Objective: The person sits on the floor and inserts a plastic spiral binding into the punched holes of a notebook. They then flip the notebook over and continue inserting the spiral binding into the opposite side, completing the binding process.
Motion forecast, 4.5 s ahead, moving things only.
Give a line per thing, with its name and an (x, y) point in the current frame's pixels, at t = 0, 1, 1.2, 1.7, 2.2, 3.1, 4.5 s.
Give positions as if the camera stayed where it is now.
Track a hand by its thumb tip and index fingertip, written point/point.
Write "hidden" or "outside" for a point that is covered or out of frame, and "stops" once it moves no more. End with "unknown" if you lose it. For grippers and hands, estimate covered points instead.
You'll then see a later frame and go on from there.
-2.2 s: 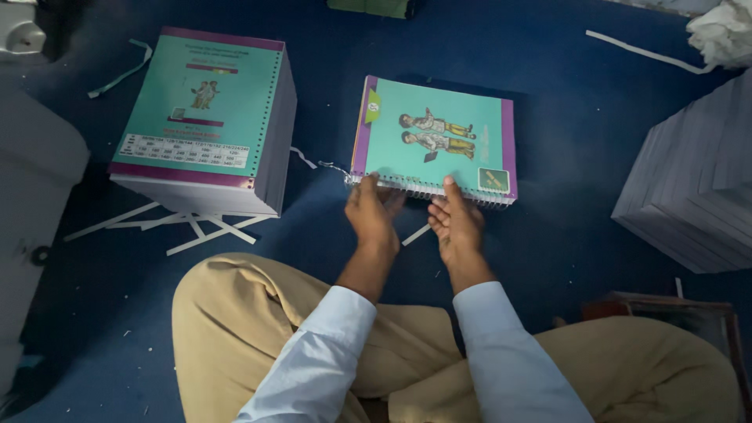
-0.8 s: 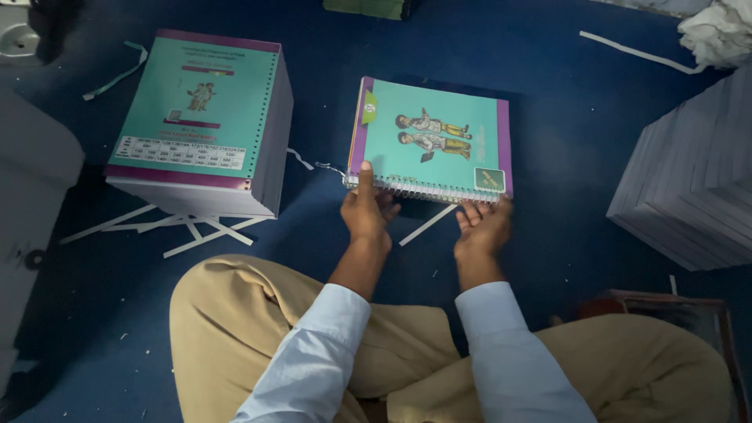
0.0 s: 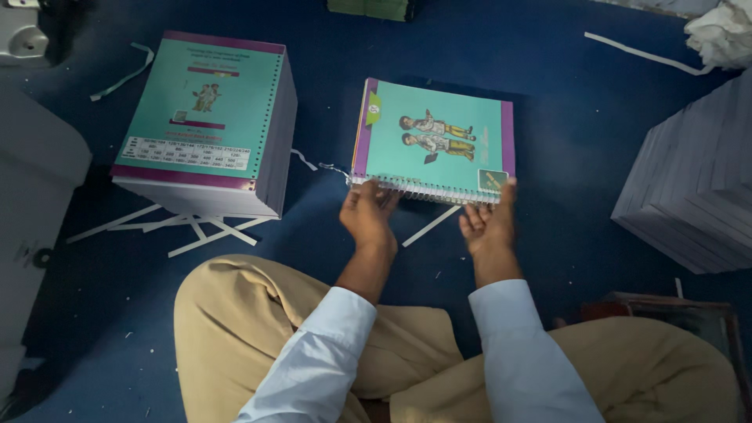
left hand: (373, 179)/(373, 180) (382, 172)/(378, 182) (381, 164)/(379, 183) (401, 177)/(394, 189) (371, 182)/(380, 179) (378, 169)/(377, 187) (366, 185)/(375, 182)
right hand: (513, 181)/(487, 193) (466, 182)/(457, 183) (451, 188)/(451, 186) (452, 187)/(448, 185) (444, 181)/(442, 196) (501, 190)/(473, 188) (520, 187)/(492, 197)

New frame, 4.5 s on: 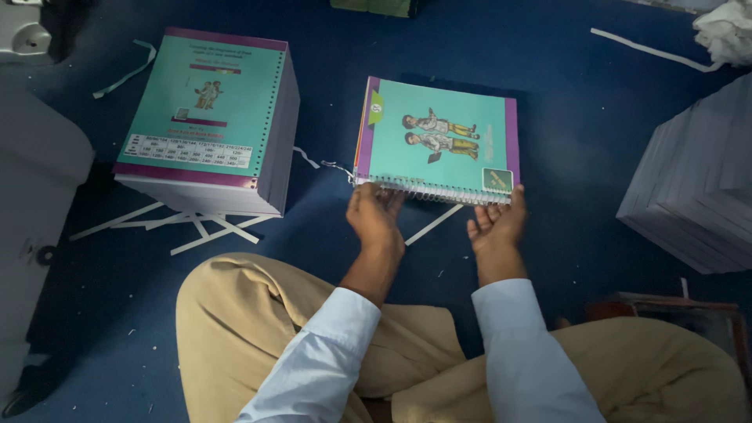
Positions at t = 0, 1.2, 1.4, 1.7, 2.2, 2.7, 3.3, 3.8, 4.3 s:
teal spiral-bound notebook: (437, 139) (437, 136) (435, 136) (439, 137) (439, 136) (437, 135) (447, 125) (460, 138) (435, 172)
left hand: (368, 184)/(377, 180) (374, 161)/(377, 182) (370, 165)/(387, 181) (409, 176)/(407, 180) (416, 177)/(413, 179) (370, 164)/(378, 170) (382, 161)/(368, 128) (368, 122)/(353, 93) (360, 144)/(350, 123)
right hand: (523, 185)/(494, 196) (484, 187)/(470, 189) (470, 186)/(464, 187) (483, 183)/(468, 196) (492, 182)/(477, 191) (513, 183)/(496, 190) (515, 180)/(542, 154) (564, 142)/(586, 119) (533, 169)/(543, 152)

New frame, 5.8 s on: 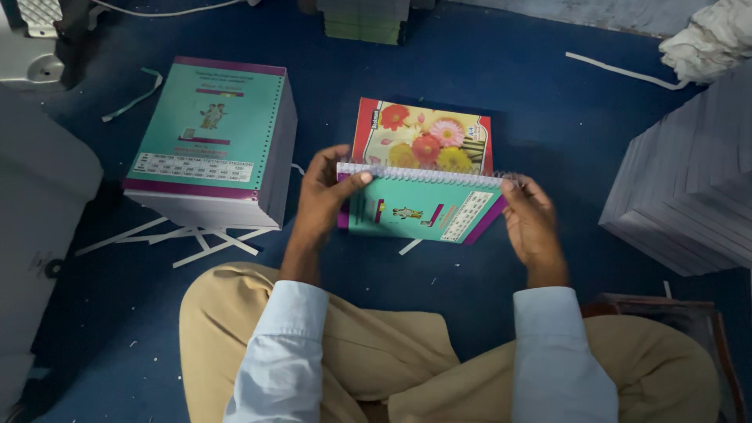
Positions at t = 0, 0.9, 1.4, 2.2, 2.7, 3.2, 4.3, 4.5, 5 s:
teal spiral-bound notebook: (421, 202) (415, 191) (417, 191) (414, 191) stops
left hand: (365, 176)/(351, 151) (498, 189)/(505, 167) (505, 185)/(509, 168) (506, 176)/(507, 168) (503, 181)/(507, 164) (498, 186)/(510, 168) (502, 185)/(509, 163) (499, 187)/(505, 166) (498, 185)/(504, 158)
right hand: (508, 183)/(503, 175) (507, 190)/(509, 171) (516, 180)/(514, 175) (517, 183)/(512, 181) (517, 179)/(510, 178) (520, 178)/(515, 172) (522, 168)/(521, 172) (523, 171)/(522, 175) (514, 172)/(513, 164)

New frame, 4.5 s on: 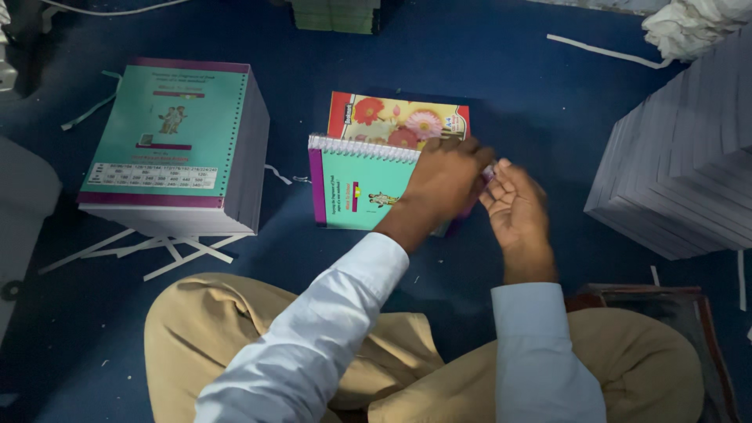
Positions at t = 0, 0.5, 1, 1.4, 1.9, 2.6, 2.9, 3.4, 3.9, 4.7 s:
teal spiral-bound notebook: (392, 188) (391, 189) (398, 190) (396, 201) (455, 204) (424, 158) (404, 161) (383, 184) (378, 193) (377, 197)
left hand: (481, 183)/(487, 160) (480, 180)/(485, 152) (408, 161)/(423, 148) (389, 185)/(412, 175) (435, 206)/(478, 183) (439, 101)/(417, 92) (418, 122)/(416, 99) (395, 164)/(413, 137) (395, 182)/(412, 151) (463, 199)/(472, 165)
right hand: (507, 164)/(506, 168) (497, 166)/(496, 157) (471, 187)/(475, 168) (501, 206)/(467, 194) (464, 207)/(427, 211) (451, 178)/(427, 177) (427, 190)/(406, 186) (425, 231)/(437, 253) (443, 225)/(449, 196) (439, 217)/(438, 202)

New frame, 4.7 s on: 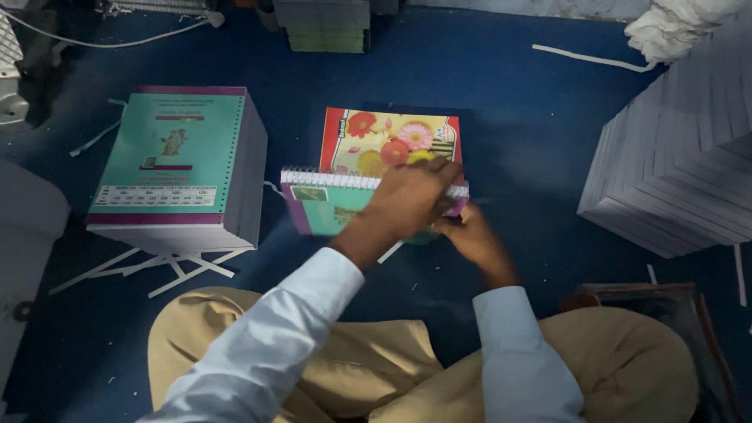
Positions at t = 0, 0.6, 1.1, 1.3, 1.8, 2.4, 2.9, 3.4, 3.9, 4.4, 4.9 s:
teal spiral-bound notebook: (370, 206) (369, 204) (369, 202) (370, 202) (370, 202) (371, 202) (369, 201) (372, 201) (371, 202) (373, 206) (402, 199)
left hand: (450, 205)/(457, 172) (455, 197)/(456, 181) (459, 196)/(463, 176) (462, 198)/(462, 180) (465, 189)/(462, 178) (457, 199)/(463, 186) (454, 201)/(459, 182) (460, 199)/(463, 176) (460, 200)/(459, 167) (390, 189)/(400, 175) (405, 182)/(411, 163)
right hand: (432, 223)/(431, 208) (467, 192)/(462, 185) (474, 191)/(469, 186) (474, 193)/(471, 188) (476, 192)/(472, 189) (475, 189)/(470, 183) (473, 188)/(469, 182) (478, 184)/(476, 185) (474, 189)/(471, 171) (436, 210)/(438, 188) (466, 191)/(486, 161)

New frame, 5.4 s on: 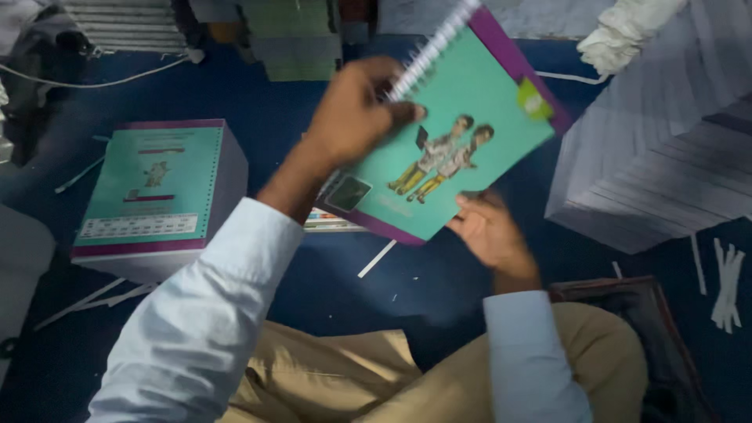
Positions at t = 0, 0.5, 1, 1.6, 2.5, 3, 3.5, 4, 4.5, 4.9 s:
teal spiral-bound notebook: (441, 135) (494, 133) (512, 169) (502, 181) stops
left hand: (420, 116)/(410, 104) (454, 107)/(445, 107) (463, 152)/(459, 152) (460, 167)/(451, 163) (469, 179)/(460, 164) (442, 167)/(435, 150) (278, 168)/(275, 163) (222, 198)/(207, 184) (222, 264)/(228, 209) (214, 252)/(224, 215)
right hand: (464, 198)/(453, 178) (535, 165)/(534, 147) (550, 178)/(556, 163) (541, 190)/(545, 173) (536, 191)/(539, 176) (514, 169)/(512, 151) (444, 202)/(440, 183) (434, 210)/(428, 187) (426, 209)/(421, 185) (423, 212)/(418, 188)

